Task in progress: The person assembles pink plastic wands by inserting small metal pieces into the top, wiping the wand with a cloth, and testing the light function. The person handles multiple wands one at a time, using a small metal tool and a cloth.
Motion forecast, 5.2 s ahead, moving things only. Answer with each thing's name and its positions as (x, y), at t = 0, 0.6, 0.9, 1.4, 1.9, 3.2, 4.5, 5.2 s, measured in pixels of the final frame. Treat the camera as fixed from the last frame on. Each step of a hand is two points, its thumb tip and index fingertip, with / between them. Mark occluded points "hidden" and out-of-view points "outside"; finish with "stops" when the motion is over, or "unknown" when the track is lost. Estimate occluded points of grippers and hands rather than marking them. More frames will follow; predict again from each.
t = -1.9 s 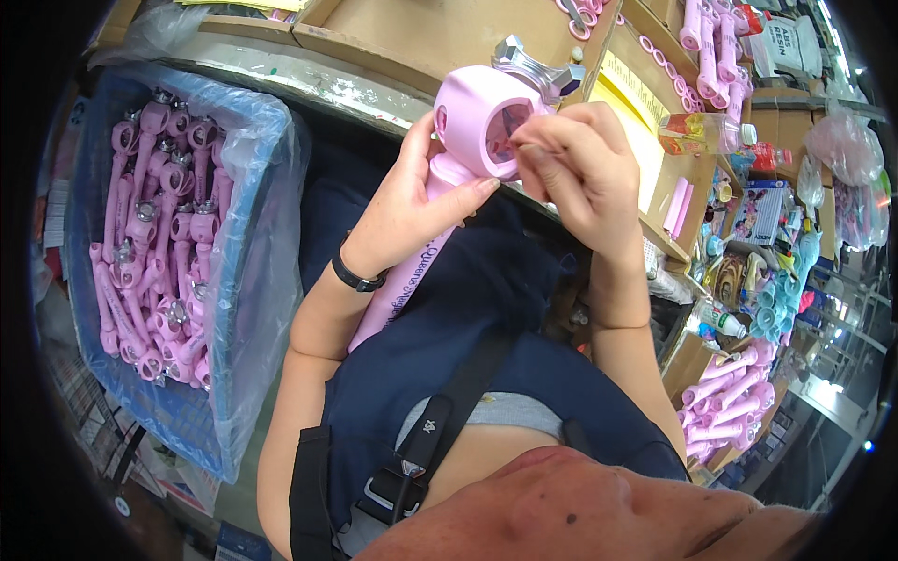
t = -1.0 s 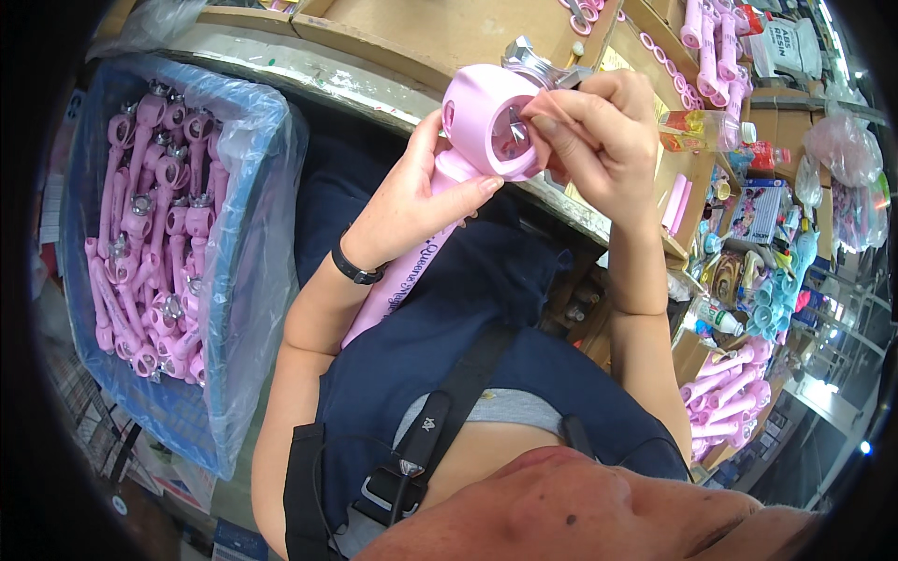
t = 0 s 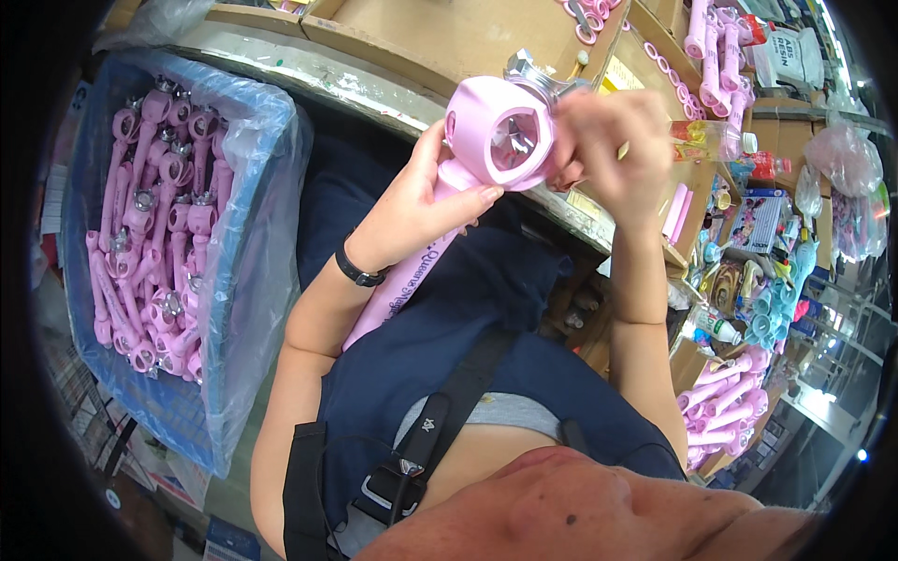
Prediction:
pink toy wand with silver crown: (453, 182) (449, 182) (448, 181) (454, 184) (420, 147) (413, 89) (427, 135) (469, 140)
salmon-colored cloth: (564, 157) (520, 128) (500, 129) (517, 133) (676, 176) (633, 159) (609, 157) (628, 152)
left hand: (498, 197)/(473, 125) (486, 187)/(462, 120) (479, 187)/(455, 117) (484, 192)/(460, 122) (443, 150)/(433, 97) (456, 133)/(446, 94) (381, 88)/(448, 118) (442, 93)/(485, 128)
right hand: (582, 125)/(581, 111) (521, 153)/(522, 138) (497, 178)/(493, 155) (512, 176)/(506, 161) (744, 201)/(738, 185) (410, 249)/(420, 213) (628, 135)/(635, 134) (657, 139)/(649, 137)

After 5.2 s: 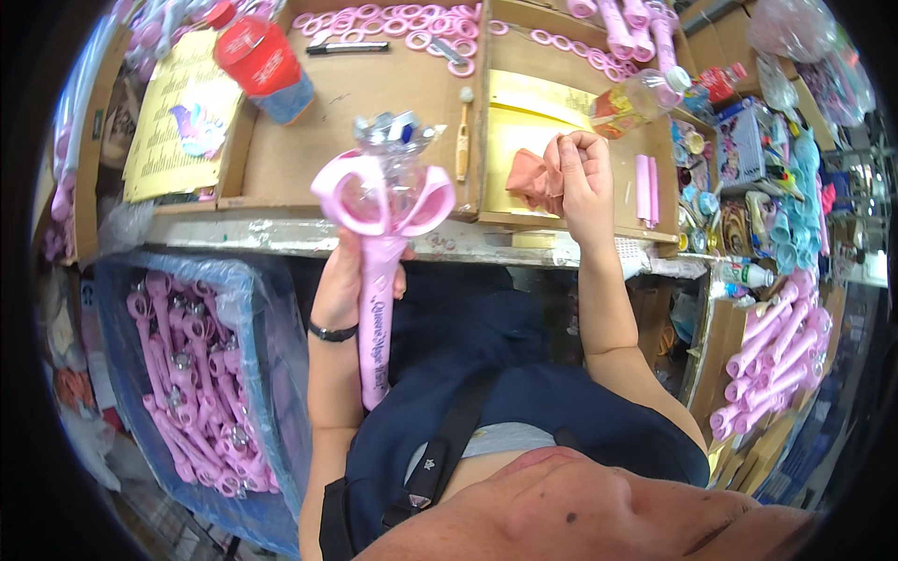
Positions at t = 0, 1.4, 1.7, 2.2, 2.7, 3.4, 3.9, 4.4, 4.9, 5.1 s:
pink toy wand with silver crown: (382, 250) (405, 253) (407, 251) (407, 252) (405, 253) (385, 260) (384, 262) (392, 258) (357, 219) (318, 258)
salmon-colored cloth: (537, 177) (448, 206) (462, 189) (458, 209) (456, 201) (499, 191) (475, 207) (506, 174) (546, 195) (546, 195)
left hand: (334, 228)/(396, 225) (361, 222)/(423, 227) (363, 219)/(424, 227) (366, 224)/(419, 227) (364, 226)/(417, 227) (322, 227)/(400, 214) (329, 223)/(394, 203) (373, 232)/(401, 211) (321, 199)/(333, 170) (232, 258)/(297, 188)
right hand: (567, 142)/(560, 143) (455, 199)/(451, 183) (454, 202)/(459, 183) (455, 199)/(466, 189) (445, 199)/(459, 191) (528, 164)/(540, 152) (480, 206)/(494, 192) (566, 106)/(585, 90) (410, 333)/(409, 258) (408, 370)/(371, 332)

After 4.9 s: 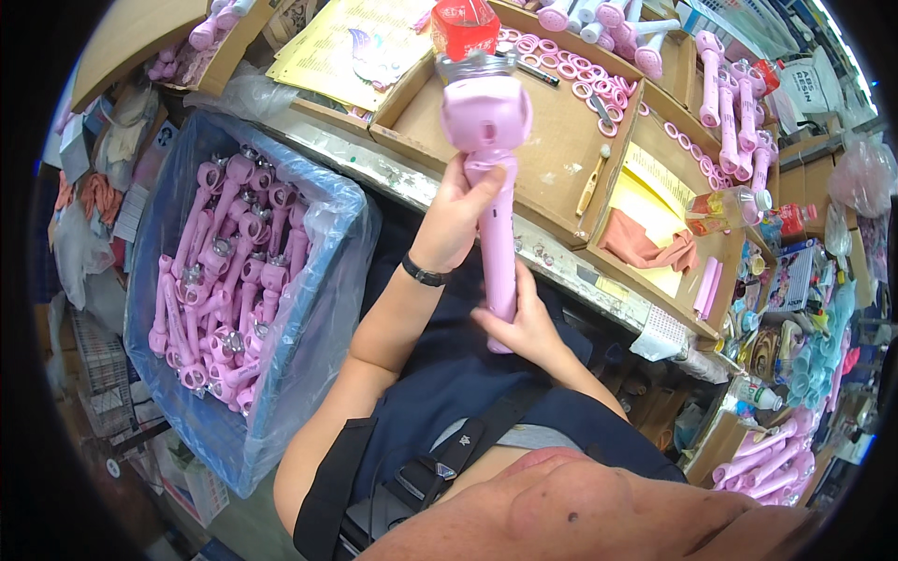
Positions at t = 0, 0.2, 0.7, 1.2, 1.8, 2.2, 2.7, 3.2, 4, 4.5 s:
pink toy wand with silver crown: (495, 201) (455, 211) (375, 225) (426, 203) (506, 194) (498, 220) (461, 241) stops
salmon-colored cloth: (647, 245) (647, 245) (634, 241) (659, 216) stops
thin metal tool: hidden hidden hidden hidden (629, 251) (550, 212) (506, 228) (513, 231) (529, 242) (526, 237)
left hand: (488, 167)/(497, 153) (384, 169)/(464, 149) (312, 189)/(388, 151) (369, 156)/(440, 143) (489, 146)/(521, 157) (494, 176)/(513, 183) (475, 207)/(471, 185) (482, 222)/(462, 192) (491, 242)/(461, 198) (493, 236)/(464, 195)
right hand: (484, 317)/(511, 256) (476, 343)/(454, 299) (621, 247)/(625, 239) (611, 257)/(614, 270) (622, 260)/(631, 240) (560, 236)/(567, 215) (522, 248)/(526, 231) (526, 241)/(529, 235) stops

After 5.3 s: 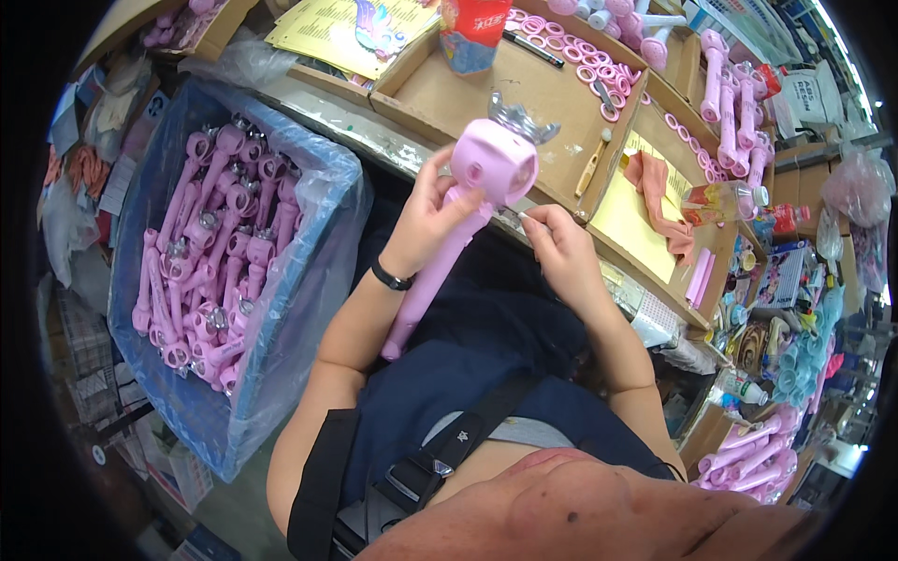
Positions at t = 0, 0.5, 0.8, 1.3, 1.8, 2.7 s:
pink toy wand with silver crown: (469, 219) (467, 215) (470, 223) (469, 213) (471, 188) (474, 193)
left hand: (475, 188)/(461, 147) (465, 171)/(467, 138) (478, 189)/(464, 141) (495, 211)/(455, 139) (506, 191)/(445, 132) (504, 199)/(449, 129)

